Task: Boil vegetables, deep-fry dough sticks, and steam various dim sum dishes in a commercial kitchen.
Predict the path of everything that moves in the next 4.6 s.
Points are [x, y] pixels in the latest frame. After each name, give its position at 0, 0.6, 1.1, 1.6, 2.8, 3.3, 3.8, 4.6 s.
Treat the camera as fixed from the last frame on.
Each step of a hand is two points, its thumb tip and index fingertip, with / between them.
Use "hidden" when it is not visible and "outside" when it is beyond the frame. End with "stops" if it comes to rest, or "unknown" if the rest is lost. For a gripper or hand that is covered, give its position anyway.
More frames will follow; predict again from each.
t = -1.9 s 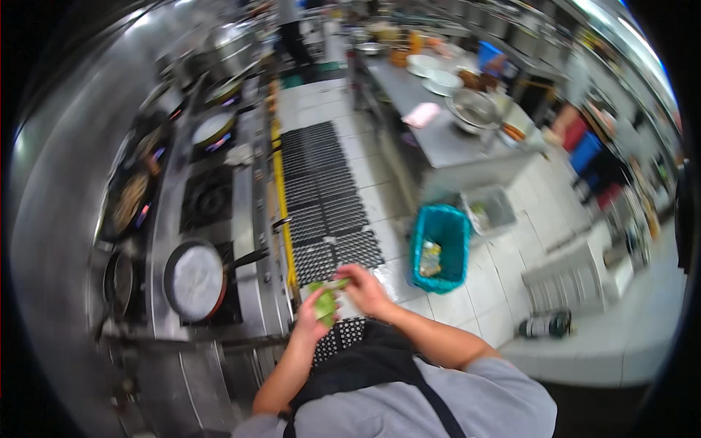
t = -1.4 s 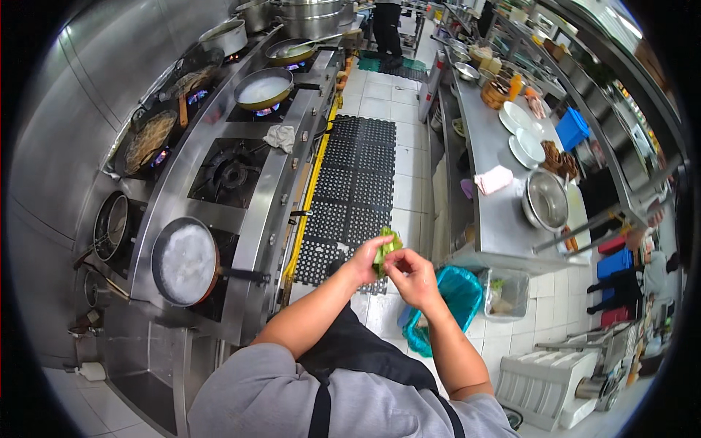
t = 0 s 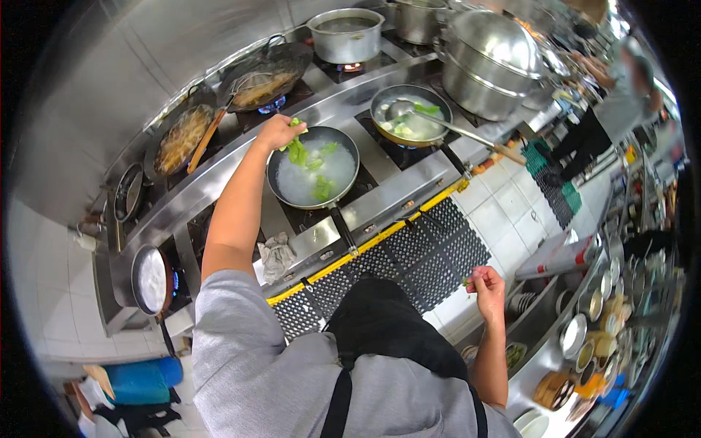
bunch of green lettuce leaves: [299, 152] [318, 168] stops
black wok with yellow exterior: [411, 115] [411, 115] [411, 115] [411, 115] [407, 121] [409, 134] [422, 186] [456, 388]
long steel ladle with wooden grip: [451, 127] [451, 127] [451, 127] [444, 129] [465, 117] [479, 129] [493, 170] [474, 333]
small green vegetable scrap: [469, 283] [401, 168] hidden hidden hidden hidden hidden hidden
left hand: [306, 126]/[292, 133] [284, 156]/[271, 141] [392, 370]/[384, 371] [334, 331]/[337, 332] [457, 156]/[457, 160] [470, 175]/[466, 179] [501, 222]/[497, 229] [530, 311]/[534, 317]
right hand: [476, 272]/[473, 271] [407, 165]/[400, 156] [388, 124]/[380, 120] [486, 153]/[486, 144] [498, 126]/[504, 127] [519, 125]/[516, 123] [540, 143]/[536, 143] [511, 273]/[509, 279]

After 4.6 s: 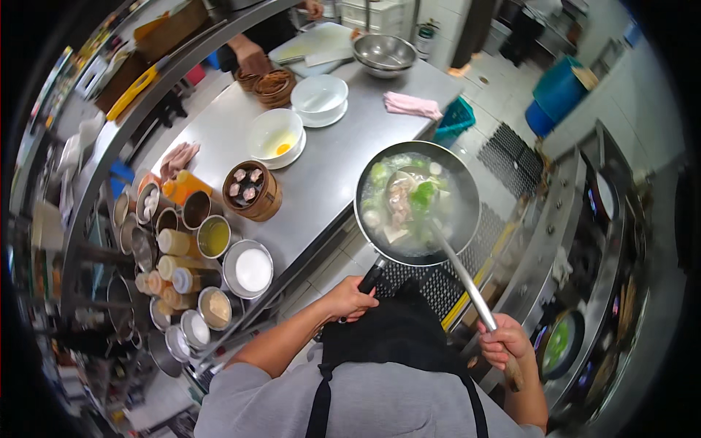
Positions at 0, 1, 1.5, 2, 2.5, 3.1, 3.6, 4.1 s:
black wok with yellow exterior: [417, 203] [328, 182] [334, 188] [336, 205] [341, 222] [349, 223] [330, 182] [326, 178]
long steel ladle with wooden grip: [458, 268] [376, 124] [338, 97] [345, 120] [411, 152] [424, 171] [378, 109] [321, 79]
left hand: [380, 306]/[368, 299] [405, 237]/[397, 244] [432, 208]/[427, 218] [435, 230]/[432, 238] [437, 246]/[433, 256] [448, 241]/[446, 251] [432, 192]/[429, 201] [427, 178]/[424, 187]
right hand: [487, 338]/[487, 331] [442, 103]/[435, 105] [376, 84]/[376, 81] [424, 94]/[413, 91] [475, 128]/[470, 128] [475, 130]/[473, 131] [430, 65]/[428, 68] [366, 45]/[364, 48]

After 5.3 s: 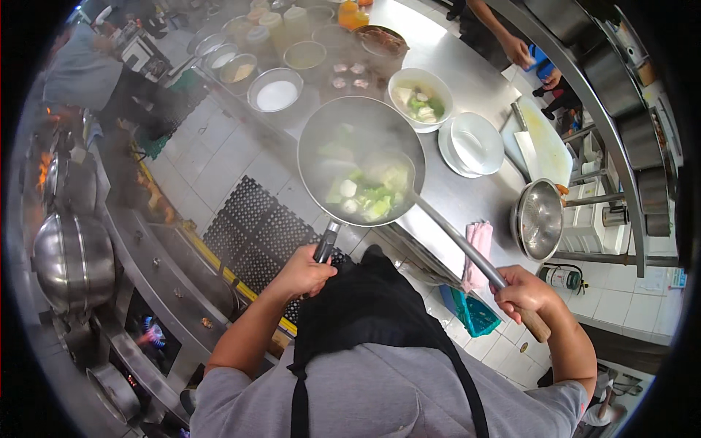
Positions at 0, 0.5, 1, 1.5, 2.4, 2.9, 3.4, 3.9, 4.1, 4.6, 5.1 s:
black wok with yellow exterior: [361, 161] [360, 161] [377, 149] [366, 158] [351, 155] [364, 151] [374, 149] [366, 158] [366, 157] [357, 160] [347, 185]
long steel ladle with wooden grip: [456, 237] [434, 233] [500, 163] [490, 136] [444, 237] [448, 228] [504, 138] [495, 138] [493, 137] [463, 186] [429, 229]
left hand: [336, 270]/[325, 267] [347, 271]/[336, 266] [365, 264]/[352, 259] [354, 271]/[343, 268] [330, 264]/[321, 262] [343, 263]/[334, 261] [356, 264]/[346, 263] [349, 272]/[337, 270] [344, 271]/[333, 269] [325, 273]/[315, 272] [332, 302]/[321, 299]
right hand: [500, 302]/[499, 295] [495, 287]/[487, 284] [548, 219]/[540, 215] [514, 191]/[513, 189] [484, 303]/[481, 298] [502, 279]/[493, 278] [550, 191]/[541, 190] [517, 186]/[518, 184] [521, 205]/[527, 198] [509, 256]/[511, 241] [481, 294]/[481, 278]

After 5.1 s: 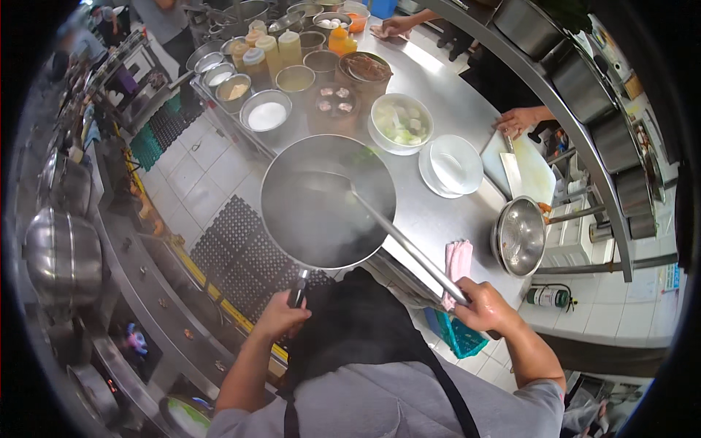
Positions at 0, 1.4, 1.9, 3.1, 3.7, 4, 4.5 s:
black wok with yellow exterior: [329, 201] outside outside outside outside outside outside
long steel ladle with wooden grip: [405, 244] outside outside outside outside outside outside
left hand: [309, 313]/[299, 309] outside outside outside stops
right hand: [458, 308]/[458, 292] outside outside outside outside outside outside

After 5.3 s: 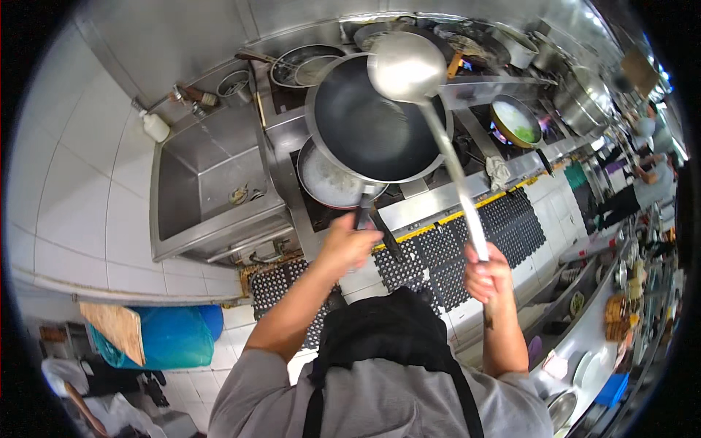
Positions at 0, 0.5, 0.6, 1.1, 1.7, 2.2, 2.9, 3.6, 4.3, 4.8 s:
black wok with yellow exterior: [378, 118] [441, 151] [442, 145] [436, 143] [451, 138] stops
long steel ladle with wooden grip: [451, 164] [542, 216] [546, 213] [510, 162] [499, 160] [499, 160] [520, 155] [498, 149] [534, 130] [429, 157]
left hand: [380, 235]/[368, 228] [468, 214]/[462, 213] [472, 206]/[467, 207] [480, 201]/[476, 211] [514, 164]/[507, 163] [540, 190]/[534, 185] [540, 190]/[537, 192] [500, 236]/[491, 239] [428, 307]/[433, 312] [464, 324]/[465, 324]
right hand: [479, 268]/[477, 261] [544, 279]/[545, 273] [549, 271]/[549, 266] [522, 197]/[521, 196] [510, 184]/[500, 196] [560, 225]/[554, 231] [564, 204]/[555, 201] [531, 180]/[530, 175] [563, 174]/[563, 173] [454, 169]/[456, 170]

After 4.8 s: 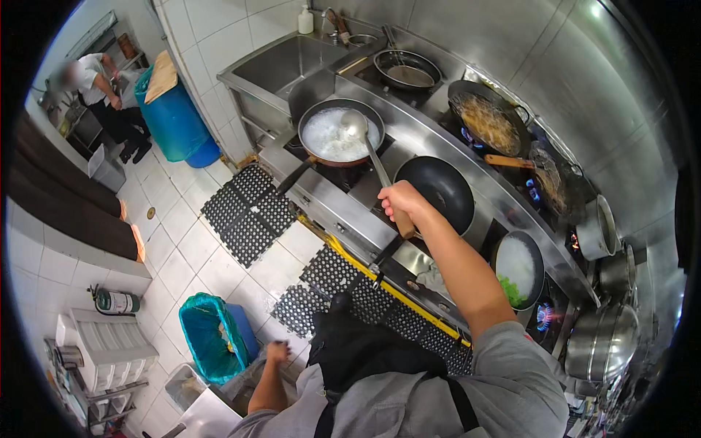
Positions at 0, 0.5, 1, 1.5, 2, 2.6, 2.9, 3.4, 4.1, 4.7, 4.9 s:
long steel ladle with wooden grip: [380, 171] [387, 171] [500, 239] [521, 327] [524, 327] [506, 320] stops
left hand: [286, 339]/[288, 342] [267, 311]/[266, 315] [281, 310]/[282, 316] [326, 316]/[323, 322] [430, 329]/[426, 330] [374, 327]/[369, 331] [343, 364]/[338, 364] [372, 391]/[367, 391] [368, 383]/[361, 383] [356, 364]/[349, 366] [330, 341]/[326, 343]
right hand: [383, 195]/[386, 199] [399, 209]/[403, 211] [489, 291]/[488, 291] [510, 353]/[506, 359] [511, 357]/[511, 358] [500, 356]/[495, 355] [483, 344]/[486, 345] [482, 338]/[482, 338] [481, 342]/[477, 345] [539, 355]/[535, 360] [528, 262]/[522, 263]

